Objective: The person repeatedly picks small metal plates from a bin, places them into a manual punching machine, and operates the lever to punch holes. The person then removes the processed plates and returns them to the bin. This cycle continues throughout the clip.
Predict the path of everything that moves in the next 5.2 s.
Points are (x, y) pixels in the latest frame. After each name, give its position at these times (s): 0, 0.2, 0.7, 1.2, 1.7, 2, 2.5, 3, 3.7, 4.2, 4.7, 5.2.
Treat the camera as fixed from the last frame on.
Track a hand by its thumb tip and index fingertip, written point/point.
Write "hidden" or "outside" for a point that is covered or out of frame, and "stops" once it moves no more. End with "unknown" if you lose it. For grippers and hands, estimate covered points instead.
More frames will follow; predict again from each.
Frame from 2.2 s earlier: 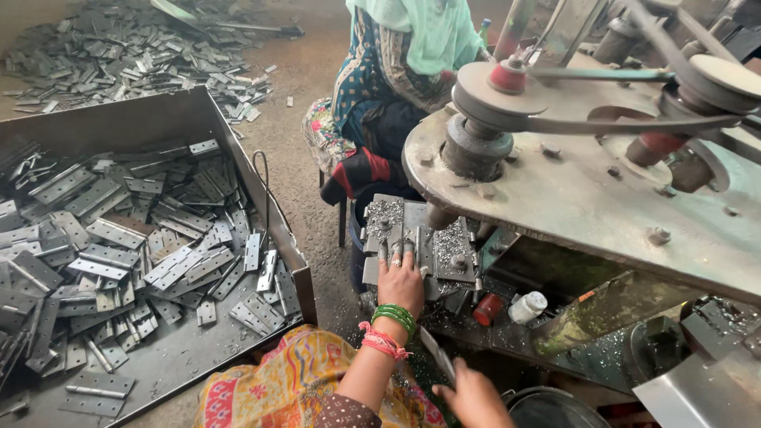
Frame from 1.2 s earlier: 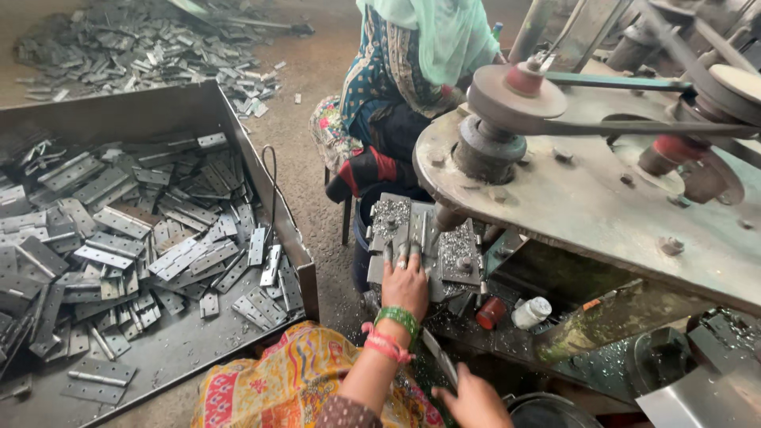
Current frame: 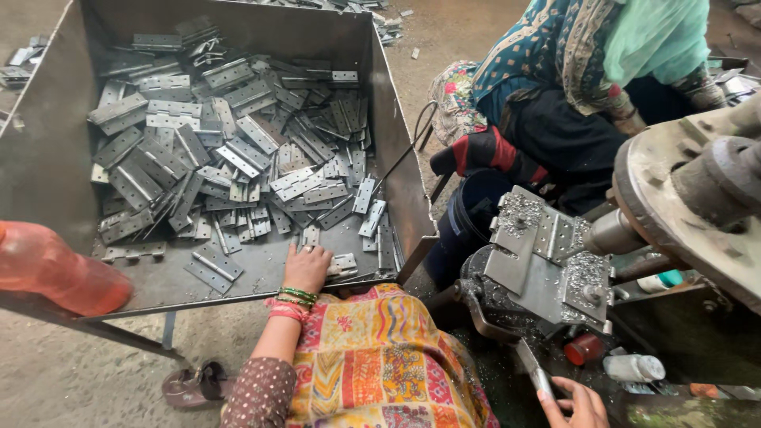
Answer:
metal machine lever: (534, 369) (535, 367) (522, 362) (507, 363) (495, 366) (489, 367) (492, 366) (489, 371) (502, 363) (501, 365) (507, 365) (515, 367)
steel hinge plate: (554, 237) (554, 237) (554, 237) (554, 237) (554, 237) (554, 237) (556, 228) (553, 224) (555, 209) hidden hidden hidden
steel hinge plate: (321, 264) (318, 260) (312, 248) (526, 269) (525, 265) (527, 264) (530, 263) (527, 258) (530, 241) (535, 237) (533, 241) (518, 300)
left hand: (328, 257)/(331, 254) (320, 254)/(318, 256) (310, 247)/(296, 238) (505, 286)/(500, 256) (506, 300)/(507, 282) (508, 300)/(509, 280) (510, 295)/(511, 279) (509, 293)/(509, 280) (517, 272)/(517, 259) (517, 268)/(518, 257) (520, 274)/(513, 272) (529, 313)/(524, 305)
right hand: (543, 395)/(558, 381) (542, 391)/(555, 377) (527, 384)/(541, 374) (508, 380)/(524, 367) (489, 386)/(511, 372) (478, 397)/(505, 379) (482, 395)/(506, 385) (474, 393)/(505, 381) (486, 392)/(513, 388) (483, 395)/(511, 391) (502, 381)/(525, 378) (528, 372)/(559, 364)

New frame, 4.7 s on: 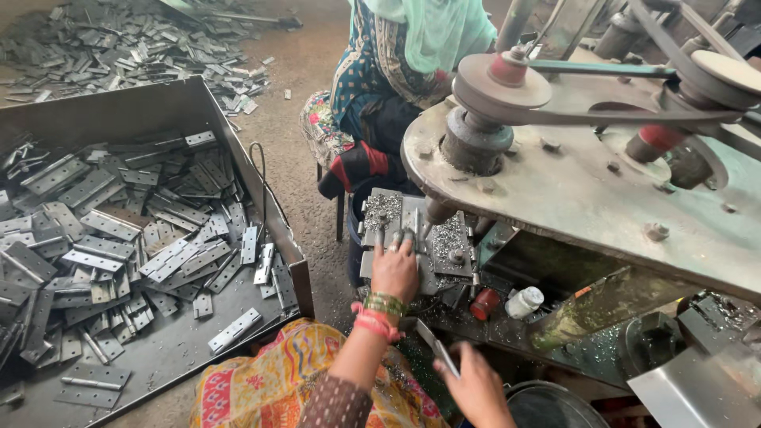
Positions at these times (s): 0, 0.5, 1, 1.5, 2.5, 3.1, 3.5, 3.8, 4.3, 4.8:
metal machine lever: (436, 347) (436, 346) (430, 341) (430, 366) (432, 363) (433, 369) (453, 341) (464, 340) (459, 343) (437, 349)
steel hinge plate: (414, 229) (408, 287) (399, 262) (412, 253) (413, 230) (415, 220) stops
steel hinge plate: (234, 331) (234, 331) (234, 331) (234, 331) (234, 331) (234, 331) (234, 331) (250, 321) (232, 326) (379, 249)
left hand: (415, 262)/(411, 263) (423, 293)/(417, 288) (409, 288)/(387, 263) (410, 284)/(406, 266) (410, 262)/(408, 254) (413, 265)/(412, 258) (299, 290)/(291, 276) (245, 320)/(244, 311) (244, 327)/(245, 312) (366, 269)/(374, 253)
right hand: (435, 364)/(456, 351) (447, 345)/(469, 326) (445, 349)/(463, 329) (427, 386)/(448, 359) (423, 387)/(448, 365) (421, 386)/(447, 366) (455, 363)/(469, 339) (472, 361)/(481, 339) (464, 361)/(475, 338) (436, 366)/(450, 344)

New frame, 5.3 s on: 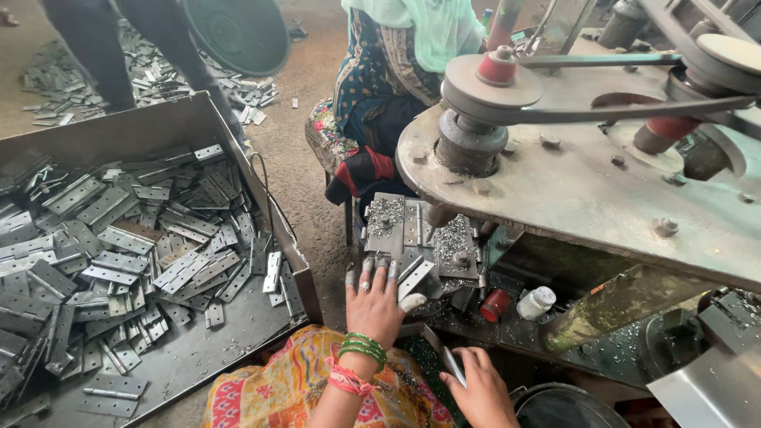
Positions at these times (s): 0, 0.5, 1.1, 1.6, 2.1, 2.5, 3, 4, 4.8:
steel hinge plate: (417, 224) (417, 224) (419, 214) (419, 205) hidden hidden hidden hidden hidden
steel hinge plate: (414, 275) (423, 276) (421, 253) (421, 244) (421, 232) (420, 230) (420, 224) (421, 267) (409, 264)
left hand: (404, 302)/(391, 274) (422, 311)/(418, 289) (422, 282)/(416, 266) (418, 272)/(417, 260) (418, 261)/(417, 251) (416, 261)/(415, 250) (415, 248)/(415, 242) (414, 306)/(414, 285) (420, 283)/(404, 263)
right hand: (443, 375)/(457, 348) (447, 377)/(462, 349) (442, 396)/(463, 369) (438, 394)/(461, 366) (446, 393)/(467, 378) (437, 399)/(459, 376) (441, 395)/(463, 382) (448, 362)/(467, 336) (451, 361)/(469, 336)

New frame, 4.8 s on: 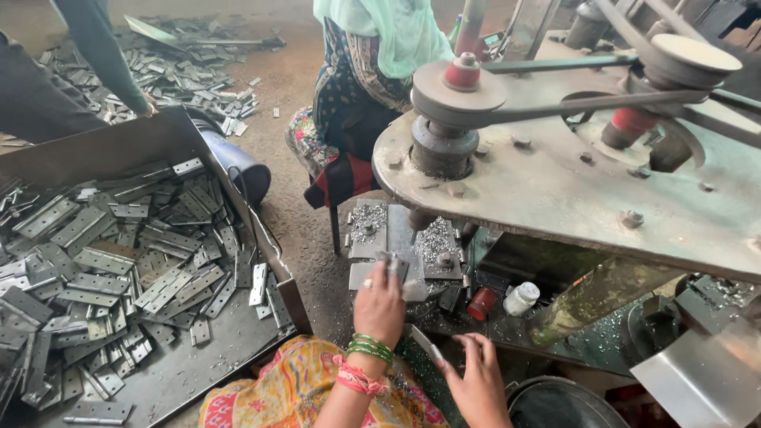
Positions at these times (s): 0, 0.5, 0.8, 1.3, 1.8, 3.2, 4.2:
metal machine lever: (428, 348) (432, 358) (429, 370) (430, 370) (433, 367) (435, 360) (445, 312)
steel hinge plate: (394, 269) (401, 261) (401, 260) (402, 247) (401, 239) (403, 223) (387, 226)
left hand: (406, 286)/(390, 267) (403, 286)/(397, 270) (403, 288)/(397, 271) (403, 276)/(399, 264) (403, 278)/(399, 266) (407, 259)/(404, 251) (298, 328)/(321, 319)
right hand: (441, 362)/(458, 336) (432, 377)/(449, 351) (426, 400)/(448, 364) (424, 393)/(448, 368) (428, 391)/(448, 375) (432, 384)/(451, 370) (452, 350)/(459, 309)

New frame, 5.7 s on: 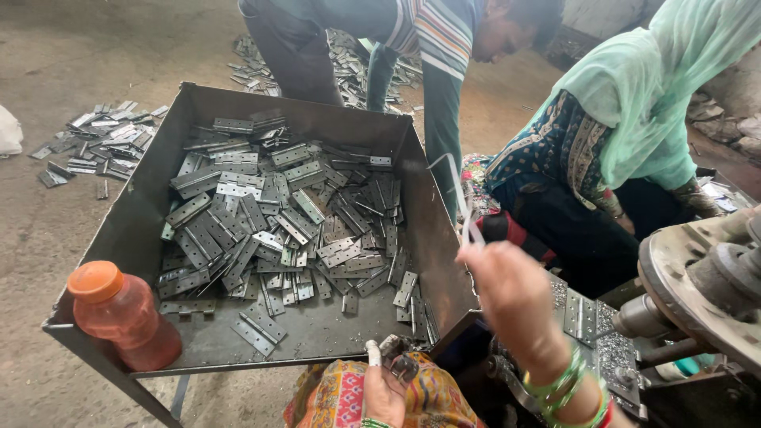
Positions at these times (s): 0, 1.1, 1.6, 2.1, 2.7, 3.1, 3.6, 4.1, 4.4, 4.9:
bent wire hook: (461, 208) (362, 268) (367, 201) (339, 260) (333, 180) (331, 226) (324, 317) (324, 200) (317, 229) (301, 323)
left hand: (373, 348)/(394, 337) (361, 318)/(357, 301) (372, 209)/(370, 197) (331, 287)/(333, 278) (333, 208)/(333, 201) (330, 245)/(333, 236) (309, 350)/(315, 327) (330, 205)/(328, 205) (311, 255)/(314, 243) (287, 376)/(292, 348)
right hand: (474, 269)/(466, 259) (441, 269)/(451, 233) (442, 286)/(455, 252) (441, 282)/(447, 244) (443, 283)/(449, 245) (442, 282)/(448, 245) (439, 278)/(446, 242) (444, 287)/(450, 248) (440, 276)/(447, 241) (437, 275)/(443, 240)

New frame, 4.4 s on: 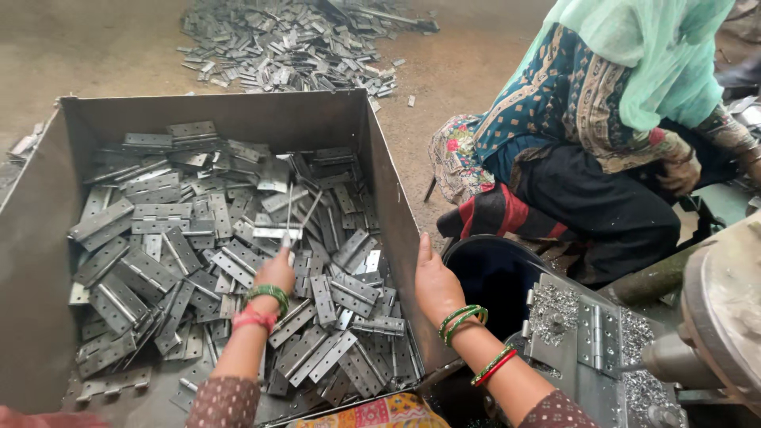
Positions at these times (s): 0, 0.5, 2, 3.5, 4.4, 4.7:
bent wire hook: (293, 228) (292, 333) (273, 248) (383, 241) (416, 216) (416, 216)
left hand: (284, 263)/(288, 247) (278, 400)/(281, 368) (269, 304)/(269, 280) (382, 288)/(381, 272) (303, 378)/(293, 359) (298, 373)/(276, 358)
right hand: (428, 272)/(432, 231) (426, 269)/(429, 229) (429, 266)/(431, 225) (421, 253)/(427, 239) (430, 253)/(442, 244) (433, 252)/(446, 243)

